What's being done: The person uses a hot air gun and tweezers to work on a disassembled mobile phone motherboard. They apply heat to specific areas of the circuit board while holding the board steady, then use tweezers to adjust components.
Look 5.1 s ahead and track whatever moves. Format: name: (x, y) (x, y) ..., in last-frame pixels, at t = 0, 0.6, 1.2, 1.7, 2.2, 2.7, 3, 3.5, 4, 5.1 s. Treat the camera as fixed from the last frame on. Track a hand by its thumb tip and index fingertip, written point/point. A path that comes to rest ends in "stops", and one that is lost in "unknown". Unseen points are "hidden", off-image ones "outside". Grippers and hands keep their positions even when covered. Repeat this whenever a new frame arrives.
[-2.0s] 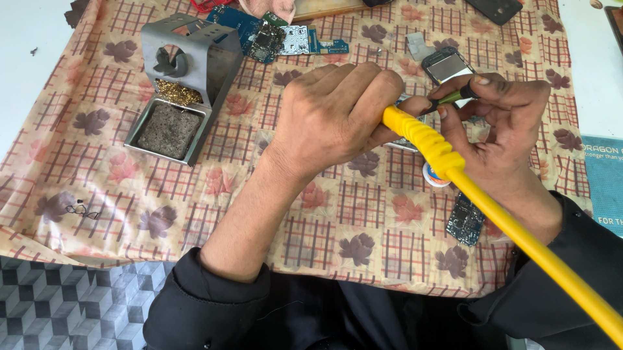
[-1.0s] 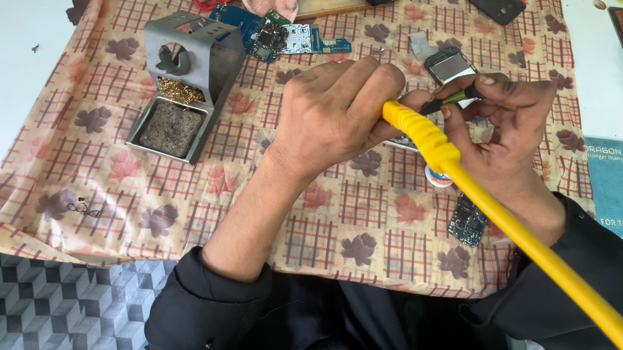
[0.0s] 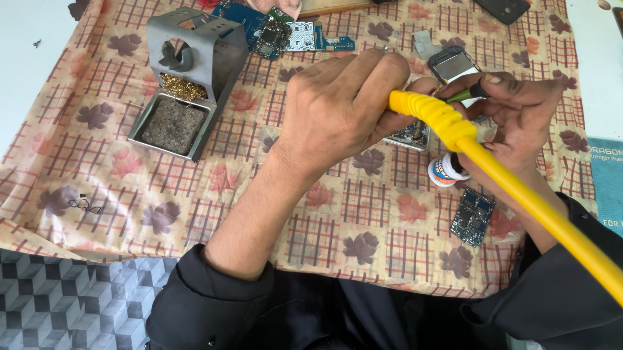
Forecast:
hot air gun with yellow hose: (409, 104) (410, 104) (409, 110) (410, 113) (412, 112) (410, 112) (411, 112) (411, 112) (411, 113) (412, 122)
left hand: (428, 115)/(395, 73) (429, 112)/(397, 70) (436, 109)/(392, 80) (429, 116)/(401, 73) (432, 115)/(403, 72) (430, 114)/(402, 72) (432, 113)/(401, 73) (432, 113)/(400, 75) (432, 119)/(402, 70) (430, 113)/(396, 85)
right hand: (446, 126)/(497, 86) (449, 126)/(498, 86) (451, 109)/(493, 86) (452, 110)/(492, 85) (452, 111)/(490, 87) (452, 108)/(490, 85) (457, 107)/(497, 84) (455, 107)/(496, 83) (455, 105)/(498, 83) (449, 109)/(491, 85)

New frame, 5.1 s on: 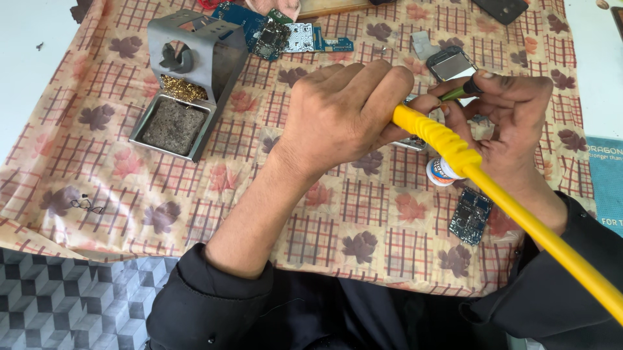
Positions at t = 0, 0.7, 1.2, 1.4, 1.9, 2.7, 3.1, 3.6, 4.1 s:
green and black tweezers: (454, 94) (455, 93) (470, 83) (472, 82) (461, 83) stops
left hand: (430, 113)/(395, 85) (426, 115)/(389, 89) (432, 100)/(397, 85) (444, 103)/(400, 87) (442, 119)/(404, 97) (439, 124)/(403, 100) (438, 119)/(404, 93) (434, 125)/(409, 93) (428, 124)/(407, 93)
right hand: (448, 108)/(490, 84) (450, 106)/(493, 84) (464, 92)/(506, 68) (465, 90)/(507, 67) (458, 90)/(497, 67) (457, 91)/(494, 68) stops

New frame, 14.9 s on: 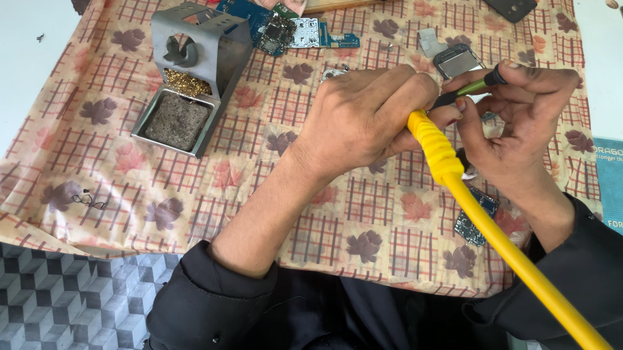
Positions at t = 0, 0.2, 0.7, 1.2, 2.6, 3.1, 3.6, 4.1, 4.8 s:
left hand: (445, 137)/(418, 99) (445, 133)/(420, 99) (454, 129)/(418, 100) (446, 138)/(423, 96) (444, 135)/(423, 98) (444, 135)/(424, 97) (446, 131)/(424, 96) stops

